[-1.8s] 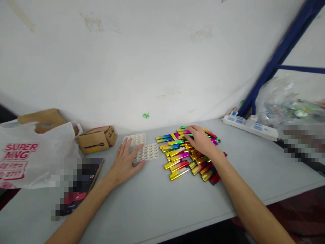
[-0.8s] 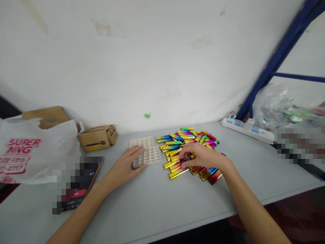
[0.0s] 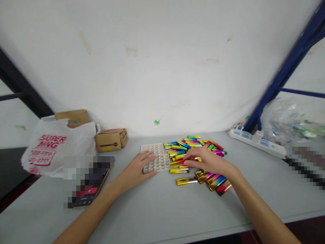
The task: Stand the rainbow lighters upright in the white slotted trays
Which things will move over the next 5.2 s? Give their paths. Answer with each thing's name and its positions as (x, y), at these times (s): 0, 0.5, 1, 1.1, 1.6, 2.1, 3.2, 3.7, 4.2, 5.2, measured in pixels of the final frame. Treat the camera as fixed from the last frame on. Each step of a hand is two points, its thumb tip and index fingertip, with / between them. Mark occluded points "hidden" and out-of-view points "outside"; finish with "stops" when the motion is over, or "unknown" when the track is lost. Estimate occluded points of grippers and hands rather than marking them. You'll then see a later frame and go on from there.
white slotted tray: (156, 163) (159, 168) (155, 161) (154, 159) (161, 171) stops
red and gold lighter: (179, 163) (167, 140) (177, 146) (177, 146) (177, 150) (176, 153) (154, 159) (153, 161) stops
left hand: (155, 171)/(157, 158) (159, 178)/(160, 164) (154, 169)/(155, 157) (153, 165)/(154, 154) (159, 178)/(162, 164) (156, 181)/(153, 165) (157, 183)/(154, 165) (157, 183)/(154, 167) stops
right hand: (184, 164)/(183, 165) (170, 131)/(170, 135) (175, 134)/(173, 146) (175, 134)/(176, 148) (174, 139)/(179, 153) (172, 143)/(178, 155) (152, 156)/(155, 155) (149, 163)/(151, 160) (148, 162)/(151, 158) (185, 155)/(188, 155)

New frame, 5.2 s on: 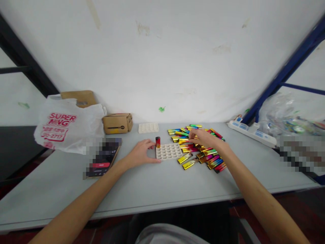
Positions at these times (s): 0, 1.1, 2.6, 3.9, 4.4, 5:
silver and gold lighter: (189, 140) (172, 137) (161, 145) stops
blue and gold lighter: hidden hidden hidden (179, 133) (178, 133) (173, 139)
right hand: (187, 140)/(190, 141) (171, 129)/(170, 134) (161, 143)/(163, 146) (179, 134)/(180, 133) (178, 129)/(176, 131) (172, 129)/(174, 145)

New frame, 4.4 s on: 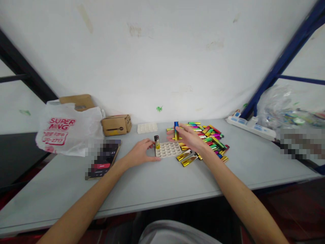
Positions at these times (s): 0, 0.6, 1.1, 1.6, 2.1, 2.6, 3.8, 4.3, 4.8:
blue and gold lighter: (176, 131) (172, 138) (172, 139) (164, 140) (160, 145) stops
green and gold lighter: hidden hidden hidden hidden hidden hidden (182, 126) (183, 125) (176, 132)
right hand: (175, 127)/(174, 129) (169, 128)/(172, 143) (169, 132)/(174, 143) (162, 136)/(161, 139) (159, 140)/(161, 142) (156, 145)/(161, 145) (185, 126)/(182, 126) (178, 123)/(177, 127) (177, 120)/(173, 127)

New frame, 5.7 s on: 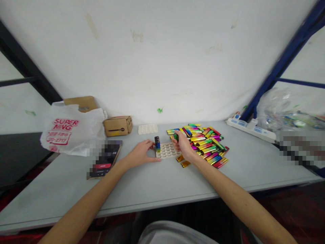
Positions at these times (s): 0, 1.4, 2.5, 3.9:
magenta and gold lighter: hidden hidden (187, 132) (172, 140)

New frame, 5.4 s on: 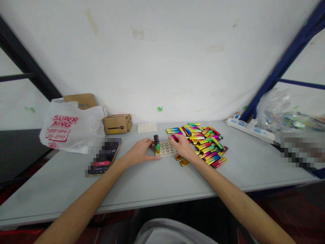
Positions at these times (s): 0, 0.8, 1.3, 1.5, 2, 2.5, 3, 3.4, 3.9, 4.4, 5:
magenta and gold lighter: (175, 138) (173, 138) (173, 137) (173, 139) (167, 141) (160, 148) (158, 151) (155, 150) stops
silver and gold lighter: hidden hidden hidden hidden hidden hidden hidden hidden (183, 138) (183, 133) (175, 136)
right hand: (168, 136)/(175, 143) (166, 138)/(170, 142) (166, 135)/(167, 138) (166, 138)/(167, 141) (163, 138)/(164, 144) (161, 144)/(164, 149) (157, 153)/(160, 152) (165, 143)/(172, 149) (185, 138)/(184, 138) (183, 134)/(185, 134) (176, 130)/(173, 133)

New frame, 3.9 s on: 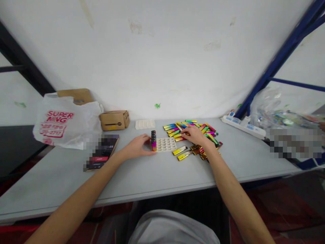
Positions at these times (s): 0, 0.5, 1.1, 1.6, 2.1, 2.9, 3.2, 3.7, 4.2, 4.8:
silver and gold lighter: (180, 135) (180, 130) (173, 132) (176, 134) (175, 135) (172, 136) (162, 138) (158, 137) stops
right hand: (182, 135)/(181, 135) (181, 130)/(182, 131) (174, 126)/(171, 130) (172, 125)/(175, 134) (170, 132)/(176, 138) (165, 133)/(170, 139) (161, 136)/(163, 140) (157, 139)/(160, 140) (170, 130)/(169, 129) (183, 126)/(179, 121)

